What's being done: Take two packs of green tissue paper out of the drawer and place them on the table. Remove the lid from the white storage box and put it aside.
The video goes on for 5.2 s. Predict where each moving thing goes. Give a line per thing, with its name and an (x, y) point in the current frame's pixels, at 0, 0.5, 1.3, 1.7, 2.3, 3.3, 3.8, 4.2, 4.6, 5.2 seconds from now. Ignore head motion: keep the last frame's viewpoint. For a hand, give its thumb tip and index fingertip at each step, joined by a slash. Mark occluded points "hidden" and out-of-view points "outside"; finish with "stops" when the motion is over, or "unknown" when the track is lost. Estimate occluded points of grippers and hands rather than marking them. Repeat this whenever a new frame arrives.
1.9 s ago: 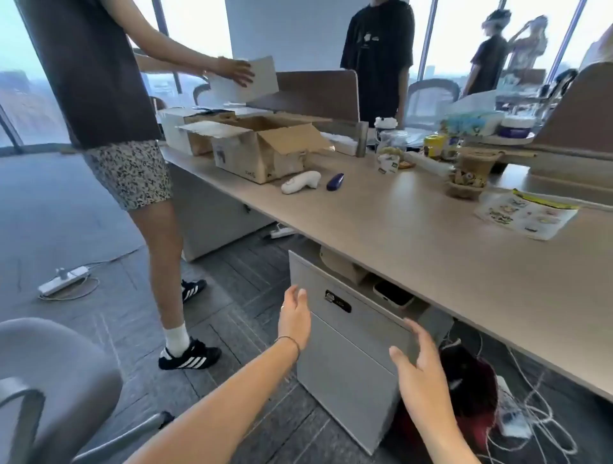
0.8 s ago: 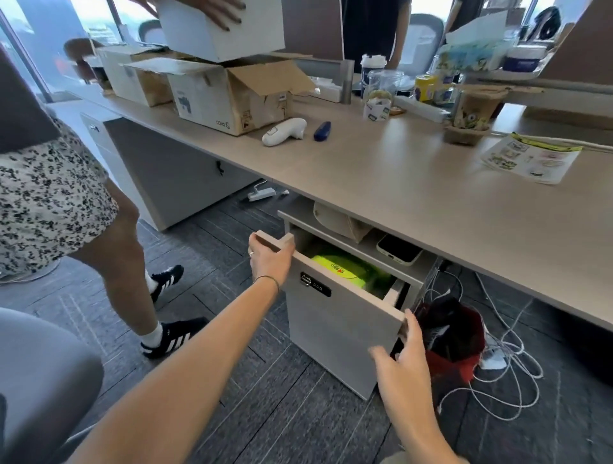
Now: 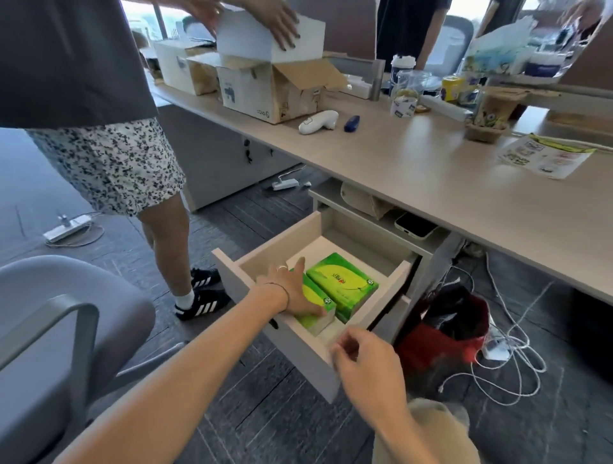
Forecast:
green tissue pack: (315, 304) (307, 288) (286, 210) (326, 124) (480, 159) (471, 158) stops
green tissue pack: (342, 283) (340, 281) (335, 238) (396, 153) (573, 160) (601, 170) stops
left hand: (327, 314)/(302, 257) (317, 314)/(306, 256) (300, 237)/(282, 181) (346, 152)/(316, 83) (510, 166)/(471, 129) outside outside outside outside outside
right hand: (333, 344)/(340, 354) (354, 274)/(348, 269) (326, 247)/(345, 206) (387, 168)/(414, 112) (563, 172)/(587, 121) outside outside outside outside outside

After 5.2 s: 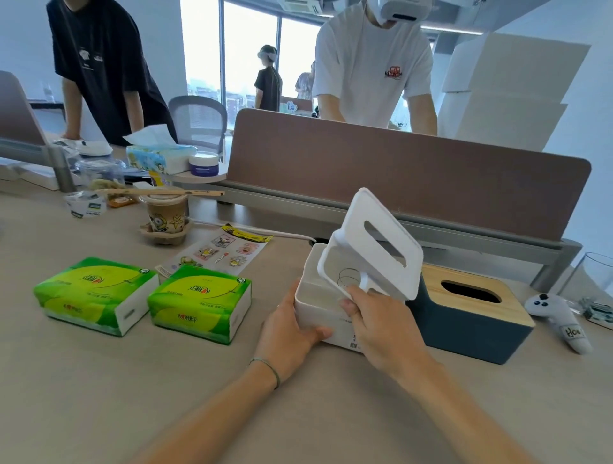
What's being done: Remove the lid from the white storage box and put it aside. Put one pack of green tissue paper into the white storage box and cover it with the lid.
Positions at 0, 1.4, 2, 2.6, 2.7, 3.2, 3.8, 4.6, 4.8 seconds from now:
green tissue pack: (200, 302) (200, 302) (200, 302) (200, 302) (200, 302) (200, 302) (204, 296) (287, 252) (323, 254)
white slotted lid: (372, 249) (603, 391) (598, 425) (565, 396) stops
white storage box: (330, 306) (350, 308) stops
left hand: (330, 332)/(310, 280) (567, 373)/(565, 380) (569, 391)/(535, 400) (459, 314)/(451, 292) (415, 296)/(409, 275) (234, 280)/(231, 259) (179, 282)/(191, 263) (279, 232)/(258, 213) (335, 228)/(330, 213)
right hand: (342, 298)/(350, 311) outside/(600, 381) outside/(590, 403) (474, 323)/(469, 288) (428, 306)/(425, 271) (246, 298)/(246, 258) (210, 328)/(230, 259) (319, 289)/(332, 228) (358, 266)/(343, 199)

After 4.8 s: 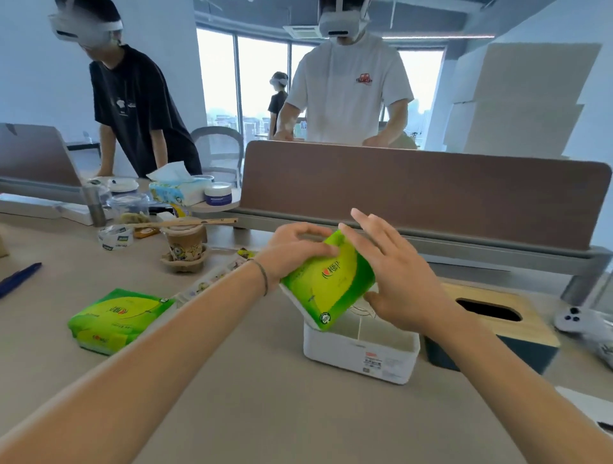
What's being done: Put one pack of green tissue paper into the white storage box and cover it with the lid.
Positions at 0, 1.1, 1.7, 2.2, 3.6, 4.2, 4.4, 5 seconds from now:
green tissue pack: (328, 279) (365, 289) (374, 289) (361, 289) stops
white slotted lid: (589, 409) (589, 409) (589, 409) (589, 409) (591, 345) (369, 277) (356, 287) (355, 294)
left hand: (339, 252)/(334, 237) (355, 303)/(362, 264) (382, 292)/(380, 262) (554, 361)/(549, 331) (588, 357)/(606, 331) (350, 288)/(362, 267) (340, 299)/(347, 279) (336, 277)/(334, 263)
right hand: (364, 289)/(344, 224) (371, 303)/(370, 263) (383, 293)/(384, 255) (556, 356)/(552, 316) outside (376, 304)/(372, 269) (357, 314)/(356, 281) (364, 319)/(367, 292)

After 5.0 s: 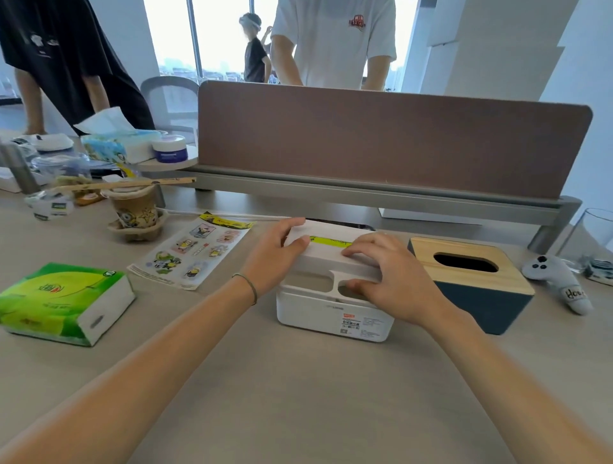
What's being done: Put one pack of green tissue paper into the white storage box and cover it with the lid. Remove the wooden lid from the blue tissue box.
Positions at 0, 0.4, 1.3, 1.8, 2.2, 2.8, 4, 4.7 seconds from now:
white slotted lid: (330, 255) (337, 258) (338, 262) (341, 261) (313, 222) (302, 219) stops
white storage box: (333, 306) (333, 306) (333, 306) (335, 303) (307, 256) (298, 248) (309, 252) (309, 252)
left hand: (309, 237)/(306, 222) (298, 241)/(306, 224) (309, 244)/(313, 232) (288, 247)/(307, 250) (265, 208)/(277, 198) (262, 207)/(269, 201) (451, 305)/(437, 239) (431, 310)/(418, 239)
right hand: (340, 280)/(343, 251) (355, 247)/(361, 229) (348, 247)/(372, 228) (382, 274)/(374, 257) (350, 227)/(343, 214) (339, 219)/(339, 210) (444, 255)/(450, 281) (418, 253)/(430, 282)

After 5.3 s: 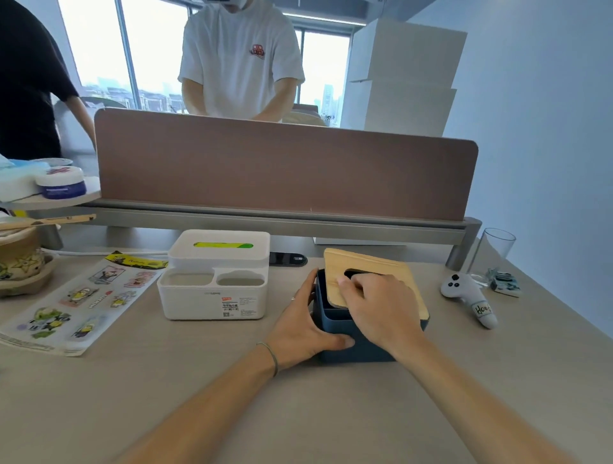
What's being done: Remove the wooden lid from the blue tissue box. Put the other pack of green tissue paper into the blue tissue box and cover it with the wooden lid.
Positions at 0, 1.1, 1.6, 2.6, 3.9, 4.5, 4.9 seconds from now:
green tissue pack: outside outside outside outside outside (302, 252) (368, 276)
wooden slotted lid: (374, 282) (571, 400) (537, 407) hidden hidden (539, 418) (539, 418)
left hand: (352, 344)/(334, 270) (543, 441)/(511, 347) (528, 412)/(508, 341) (78, 329)/(72, 283) outside (270, 254)/(271, 225) (339, 275)/(346, 252)
right hand: (342, 274)/(355, 306) (520, 388)/(513, 390) (532, 376)/(518, 372) (71, 336)/(74, 299) outside/(11, 273) (318, 289)/(327, 223) (392, 309)/(382, 250)

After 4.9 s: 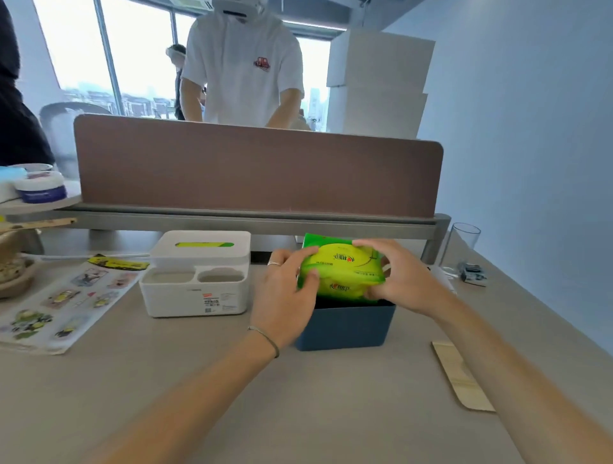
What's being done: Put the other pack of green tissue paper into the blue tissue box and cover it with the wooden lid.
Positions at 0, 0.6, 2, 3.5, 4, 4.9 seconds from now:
green tissue pack: (341, 269) (346, 280) stops
wooden slotted lid: (466, 376) (466, 376) (527, 380) (364, 270) (353, 274) (350, 275)
left hand: (312, 269)/(318, 247) (315, 271)/(323, 262) (507, 421)/(475, 332) (328, 308)/(335, 239) (323, 309)/(326, 251) (320, 312)/(322, 252)
right hand: (363, 299)/(354, 245) (370, 299)/(351, 253) (522, 371)/(502, 337) (382, 311)/(361, 243) (374, 312)/(355, 247) (371, 313)/(352, 251)

